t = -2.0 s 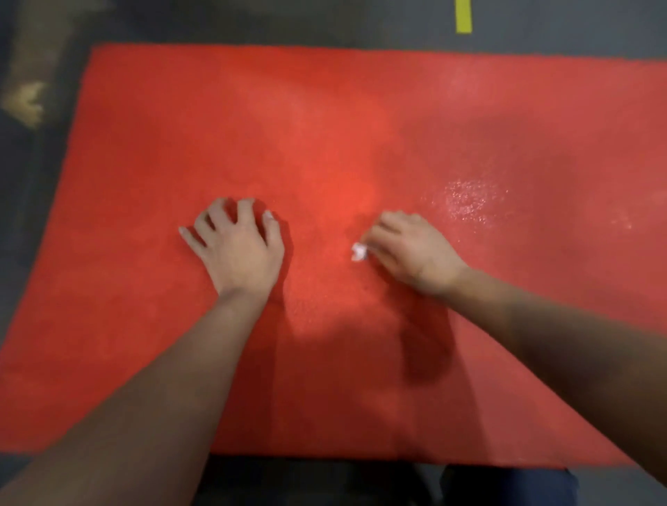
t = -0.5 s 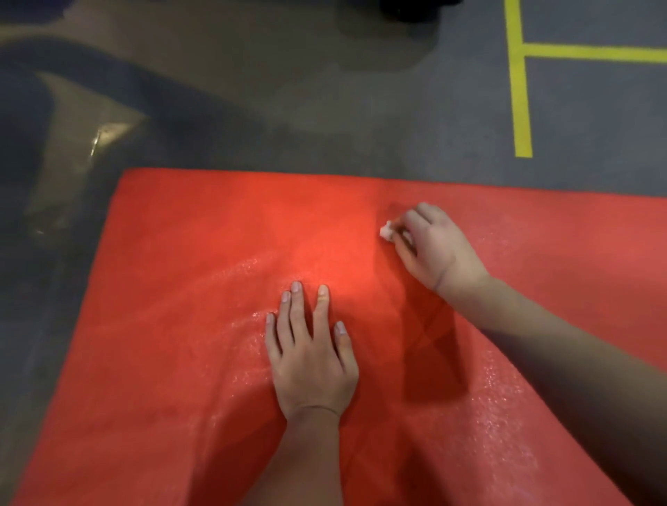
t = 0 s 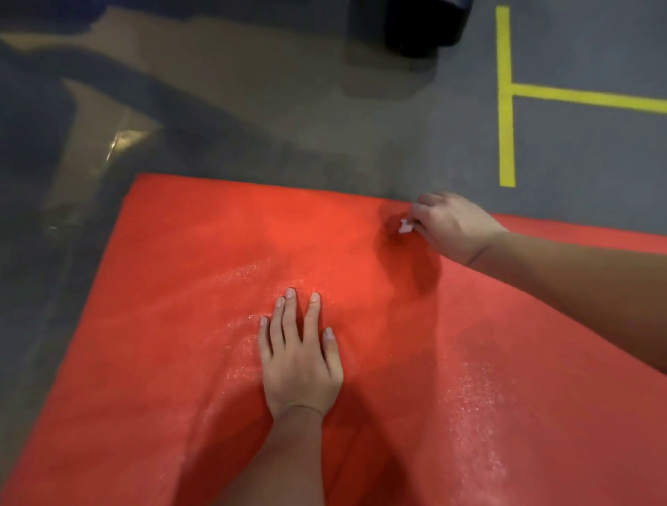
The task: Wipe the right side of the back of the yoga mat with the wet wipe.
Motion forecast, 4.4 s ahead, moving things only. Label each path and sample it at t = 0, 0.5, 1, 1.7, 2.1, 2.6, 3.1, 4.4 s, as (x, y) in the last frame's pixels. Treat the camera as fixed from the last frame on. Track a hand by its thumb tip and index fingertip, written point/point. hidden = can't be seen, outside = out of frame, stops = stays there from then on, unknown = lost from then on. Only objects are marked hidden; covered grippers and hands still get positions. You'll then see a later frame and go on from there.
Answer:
crumpled white wet wipe: (406, 225) (406, 240) (406, 287) (397, 441) outside outside outside (409, 495)
left hand: (322, 332)/(308, 297) (323, 332)/(307, 297) (334, 327)/(310, 292) (377, 428)/(339, 368) (375, 429)/(338, 367) (375, 428)/(338, 367) (375, 426)/(337, 367) (352, 367)/(329, 348)
right hand: (403, 221)/(418, 225) (415, 239)/(419, 245) (418, 288)/(417, 287) (411, 449)/(407, 446) outside outside outside (423, 505)/(421, 495)

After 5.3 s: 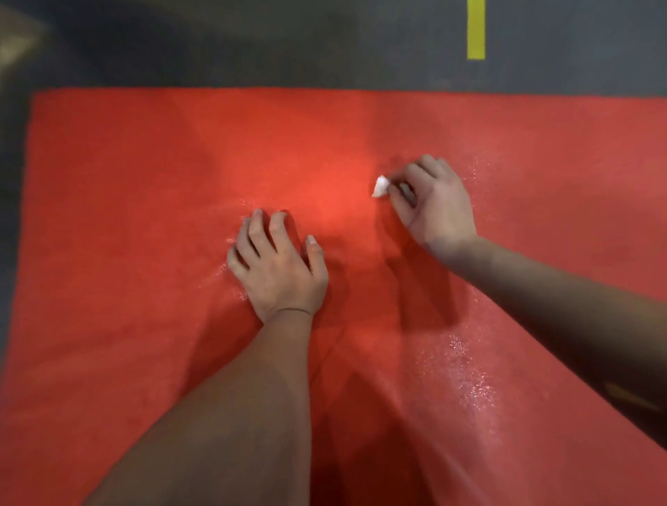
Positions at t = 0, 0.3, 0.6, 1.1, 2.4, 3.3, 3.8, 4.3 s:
crumpled white wet wipe: (381, 187) (372, 163) (373, 131) (385, 125) (395, 277) (405, 353) (393, 441) outside
left hand: (304, 240)/(274, 218) (304, 241)/(274, 218) (303, 240)/(272, 218) (303, 239)/(271, 217) (309, 285)/(280, 247) (331, 305)/(284, 269) stops
right hand: (395, 185)/(394, 187) (384, 156)/(385, 167) (386, 127)/(387, 134) (400, 125)/(396, 130) (410, 281)/(408, 278) (421, 358)/(415, 352) (403, 446)/(407, 444) outside

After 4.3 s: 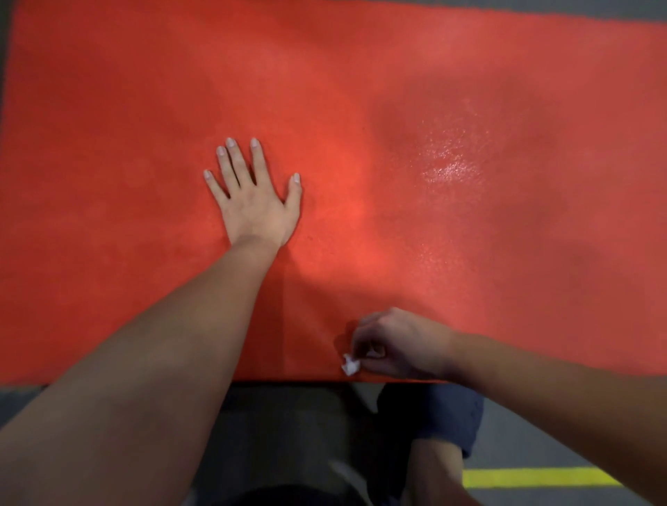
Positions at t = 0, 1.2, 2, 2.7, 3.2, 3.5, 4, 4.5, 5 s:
crumpled white wet wipe: (351, 364) (353, 192) (352, 83) outside (374, 45) (368, 68) (365, 139) (368, 189) (358, 234)
left hand: (291, 177)/(247, 143) (308, 115)/(281, 76) (305, 113)/(279, 77) (309, 114)/(280, 79) (310, 115)/(280, 81) (310, 115)/(280, 80) (312, 110)/(280, 75) (318, 181)/(300, 136) (310, 206)/(297, 162)
right hand: (355, 367)/(357, 363) (363, 193)/(359, 194) (362, 82)/(358, 87) outside (386, 49)/(379, 41) (380, 69)/(375, 71) (376, 138)/(371, 143) (375, 192)/(371, 191) (367, 236)/(364, 236)

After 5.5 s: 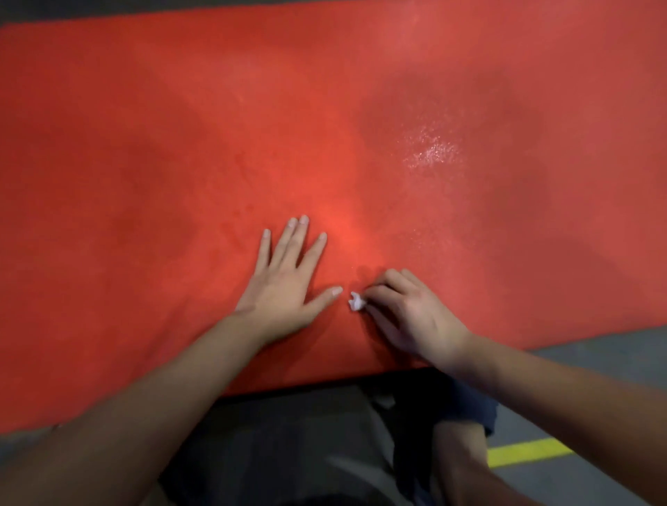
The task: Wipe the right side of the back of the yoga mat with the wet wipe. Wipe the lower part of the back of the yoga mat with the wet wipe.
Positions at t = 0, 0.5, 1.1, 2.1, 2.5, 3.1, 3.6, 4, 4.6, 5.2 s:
crumpled white wet wipe: (357, 302) (357, 313) (340, 287) (165, 258) (196, 280) (221, 284) (223, 280) (207, 229) (209, 112) (199, 16)
left hand: (340, 287)/(320, 232) (307, 378)/(331, 293) (276, 325)/(303, 290) (99, 334)/(144, 262) (156, 338)/(172, 275) (173, 256)/(160, 241) (176, 260)/(156, 238) (165, 149)/(165, 120) (159, 116)/(130, 83) (155, 115)/(125, 82)
right hand: (367, 304)/(363, 299) (388, 362)/(371, 301) (361, 307)/(350, 272) (212, 284)/(190, 255) (216, 332)/(212, 275) (230, 281)/(230, 281) (230, 274)/(239, 279) (212, 223)/(220, 233) (214, 105)/(218, 110) (207, 13)/(208, 14)

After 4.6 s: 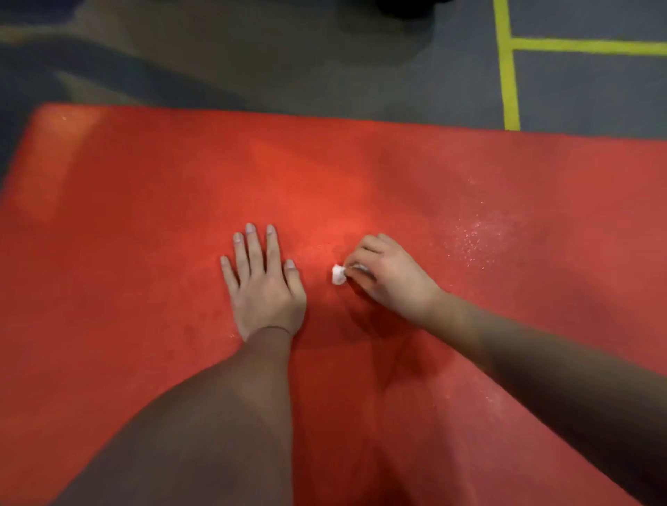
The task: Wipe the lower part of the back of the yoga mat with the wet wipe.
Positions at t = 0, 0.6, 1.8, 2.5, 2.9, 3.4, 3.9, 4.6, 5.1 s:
crumpled white wet wipe: (340, 274) (344, 175) (361, 183) (357, 244) (352, 266) (352, 265) (342, 336) (338, 433) outside
left hand: (287, 266)/(266, 230) (284, 265)/(262, 230) (288, 264)/(264, 227) (288, 265)/(262, 229) (290, 263)/(265, 228) (290, 345)/(269, 307) (290, 345)/(268, 308) (302, 347)/(268, 308) (303, 348)/(268, 309)
right hand: (347, 270)/(349, 272) (354, 174)/(353, 174) (368, 188)/(369, 187) (366, 247)/(365, 247) (366, 269)/(367, 268) (367, 268)/(366, 265) (352, 340)/(352, 340) (348, 435)/(355, 435) outside

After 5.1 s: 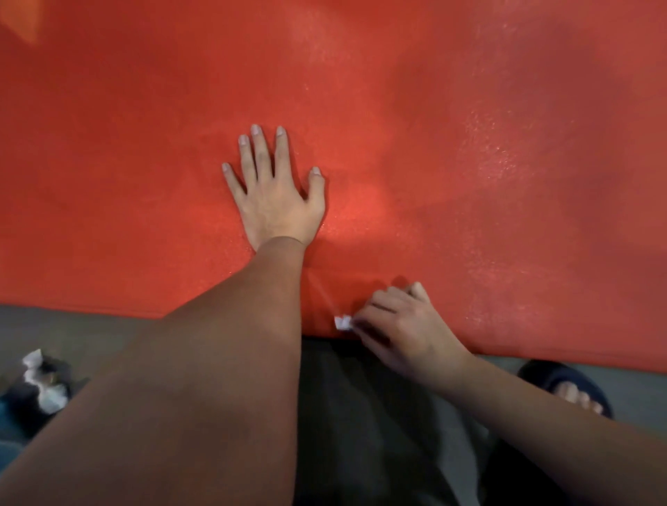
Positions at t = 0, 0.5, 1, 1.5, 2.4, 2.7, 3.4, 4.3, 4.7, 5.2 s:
crumpled white wet wipe: (344, 322) (363, 304) (371, 195) (377, 151) (376, 72) (375, 71) (375, 32) outside outside outside
left hand: (311, 171)/(273, 129) (309, 170)/(273, 129) (308, 170)/(272, 131) (308, 87)/(277, 69) (320, 81)/(290, 40) stops
right hand: (355, 323)/(360, 325) (376, 300)/(381, 301) (383, 192)/(389, 191) (390, 150)/(397, 153) (386, 67)/(385, 70) (383, 71)/(382, 71) (383, 28)/(385, 31) outside outside outside/(408, 1)

